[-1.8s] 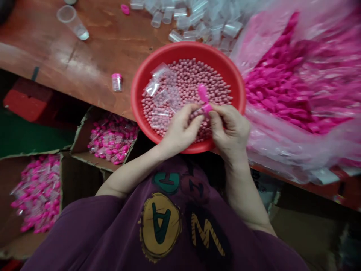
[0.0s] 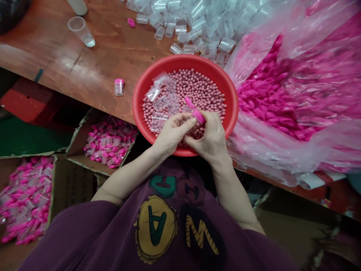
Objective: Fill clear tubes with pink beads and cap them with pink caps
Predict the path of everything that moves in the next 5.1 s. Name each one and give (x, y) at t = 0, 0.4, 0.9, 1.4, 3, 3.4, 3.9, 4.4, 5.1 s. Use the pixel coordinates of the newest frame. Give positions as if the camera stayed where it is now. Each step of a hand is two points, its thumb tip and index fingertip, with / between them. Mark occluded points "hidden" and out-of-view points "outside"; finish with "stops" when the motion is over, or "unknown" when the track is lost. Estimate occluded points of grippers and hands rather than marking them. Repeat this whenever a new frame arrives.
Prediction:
clear plastic tube: (195, 123) (196, 125) (194, 126) (197, 133) hidden (146, 69) stops
pink flip cap: (198, 116) (199, 118) (197, 119) (208, 125) (127, 78) (146, 65) stops
clear plastic tube: hidden hidden hidden hidden (179, 117) (186, 118) (190, 117) (195, 116) (184, 116)
left hand: (202, 115)/(195, 118) (206, 118)/(195, 120) (206, 122)/(196, 124) (209, 122)/(207, 119) (138, 68)/(134, 56) (182, 121)/(186, 122) (192, 129)/(196, 132) (202, 116)/(203, 116) (182, 105)/(191, 110)
right hand: (186, 129)/(195, 112) (186, 133)/(195, 115) (185, 135)/(193, 113) (196, 136)/(205, 101) (179, 122)/(178, 114) (191, 124)/(186, 113) (259, 110)/(255, 106) (265, 99)/(268, 100) (204, 110)/(205, 99)

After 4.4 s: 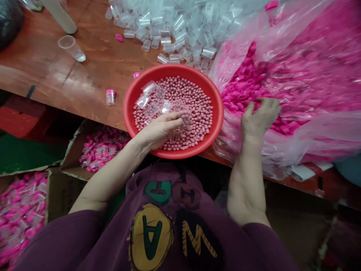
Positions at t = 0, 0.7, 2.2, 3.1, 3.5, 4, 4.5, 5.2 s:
clear plastic tube: (182, 119) (173, 120) (176, 116) (175, 118) (174, 120) (174, 120) (181, 135) (179, 127)
pink flip cap: hidden (191, 109) (188, 106) (179, 111) (177, 114) (177, 113) (191, 131) (184, 118)
left hand: (187, 119)/(190, 119) (168, 110)/(178, 114) (176, 124)/(178, 114) (178, 115)/(177, 116) (179, 114)/(177, 119) (182, 114)/(177, 118) (187, 128)/(188, 133) (183, 116)/(179, 126)
right hand: (248, 98)/(251, 100) (191, 113)/(191, 103) (192, 107)/(193, 97) (180, 115)/(177, 109) (182, 114)/(178, 110) (181, 117)/(176, 111) (194, 104)/(176, 111) (170, 133)/(180, 108)

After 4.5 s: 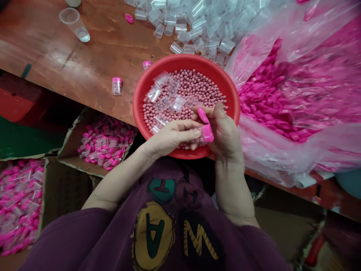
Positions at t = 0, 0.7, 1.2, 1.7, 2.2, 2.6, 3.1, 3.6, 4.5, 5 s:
clear plastic tube: (197, 136) (194, 127) (123, 82) (126, 89) stops
pink flip cap: (207, 132) (200, 117) (122, 69) (129, 82) stops
clear plastic tube: hidden (194, 104) (193, 103) (200, 117) (216, 123) (204, 120) (190, 123) (192, 125) (192, 124) (193, 120)
pink flip cap: hidden hidden hidden hidden hidden hidden (208, 109) (199, 115) (195, 115) (198, 112)
left hand: (209, 130)/(206, 134) (204, 115)/(195, 126) (128, 73)/(123, 67) (190, 117)/(190, 119) (211, 129)/(209, 127) (208, 116)/(207, 118) (194, 117)/(193, 124) (197, 119)/(196, 121) (193, 119)/(194, 122) (199, 120)/(196, 120)
right hand: (217, 103)/(191, 108) (182, 132)/(199, 106) (194, 107)/(195, 93) (195, 120)/(196, 106) (247, 111)/(246, 106) (246, 100)/(242, 101) (209, 111)/(205, 99) (202, 120)/(198, 112) (204, 120)/(195, 116) (202, 117)/(199, 110)

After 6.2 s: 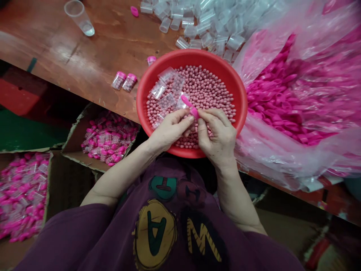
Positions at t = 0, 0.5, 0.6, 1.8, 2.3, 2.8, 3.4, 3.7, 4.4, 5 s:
clear plastic tube: (190, 120) (192, 129) (192, 127) (180, 109) (111, 78) stops
pink flip cap: (194, 112) (203, 116) (204, 114) (187, 101) (114, 71) stops
clear plastic tube: hidden hidden hidden hidden (182, 106) (190, 110) (204, 117) (199, 118) (217, 119) (201, 114)
pink flip cap: hidden hidden hidden hidden hidden hidden hidden (249, 100) (235, 95) (222, 93)
left hand: (206, 112)/(196, 120) (208, 114)/(200, 125) (206, 111)/(199, 124) (199, 109)/(188, 104) (167, 80)/(168, 81) (187, 113)/(188, 116) (211, 122)/(212, 118) (199, 117)/(207, 111) (215, 123)/(214, 120) (202, 120)/(199, 110)
right hand: (201, 119)/(193, 113) (208, 114)/(199, 100) (184, 137)/(199, 102) (184, 130)/(199, 98) (183, 109)/(178, 99) (235, 112)/(232, 106) (266, 113)/(266, 107) (242, 98)/(250, 99) (235, 96)/(229, 95) (227, 98)/(217, 92)

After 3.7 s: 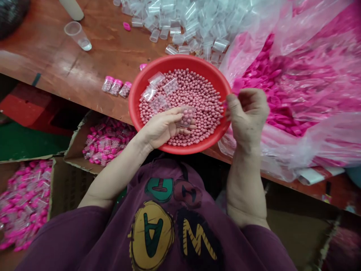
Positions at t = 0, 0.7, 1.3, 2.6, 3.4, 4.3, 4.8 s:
clear plastic tube: (187, 116) (207, 116) (188, 111) (188, 111) (193, 129) (190, 124) (123, 82)
pink flip cap: (232, 96) (218, 92) (207, 91) (191, 103) (201, 121) (195, 113) (126, 73)
left hand: (186, 115)/(193, 109) (205, 120)/(203, 117) (189, 117)/(186, 108) (189, 113)/(187, 107) (195, 122)/(195, 124) (196, 116)/(192, 121) (126, 65)/(123, 63)
right hand: (225, 95)/(233, 95) (216, 93)/(214, 93) (209, 95)/(202, 91) (193, 105)/(193, 102) unknown

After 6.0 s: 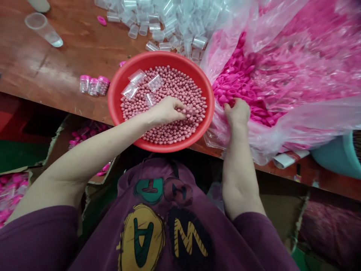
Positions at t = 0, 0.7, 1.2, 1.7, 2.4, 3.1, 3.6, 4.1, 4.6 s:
clear plastic tube: (189, 113) (170, 110) (167, 108) (165, 106) (165, 104) (161, 106) (164, 108) (168, 113) (163, 110)
pink flip cap: hidden hidden (173, 111) (176, 113) (167, 97) (165, 102) (173, 103) (171, 104) (164, 102)
left hand: (186, 118)/(186, 115) (171, 105)/(173, 104) (168, 109)/(173, 100) (161, 105)/(166, 97) (168, 101)/(165, 99) (167, 101)/(166, 103) (174, 103)/(172, 104) (172, 109)/(169, 109) (171, 101)/(164, 106)
right hand: (225, 105)/(228, 101) (222, 85)/(233, 92) (174, 107)/(168, 105) (180, 107)/(181, 105) (170, 103)/(168, 92) (169, 107)/(161, 104) (179, 101)/(171, 95) (164, 117)/(168, 105) (156, 117)/(167, 107)

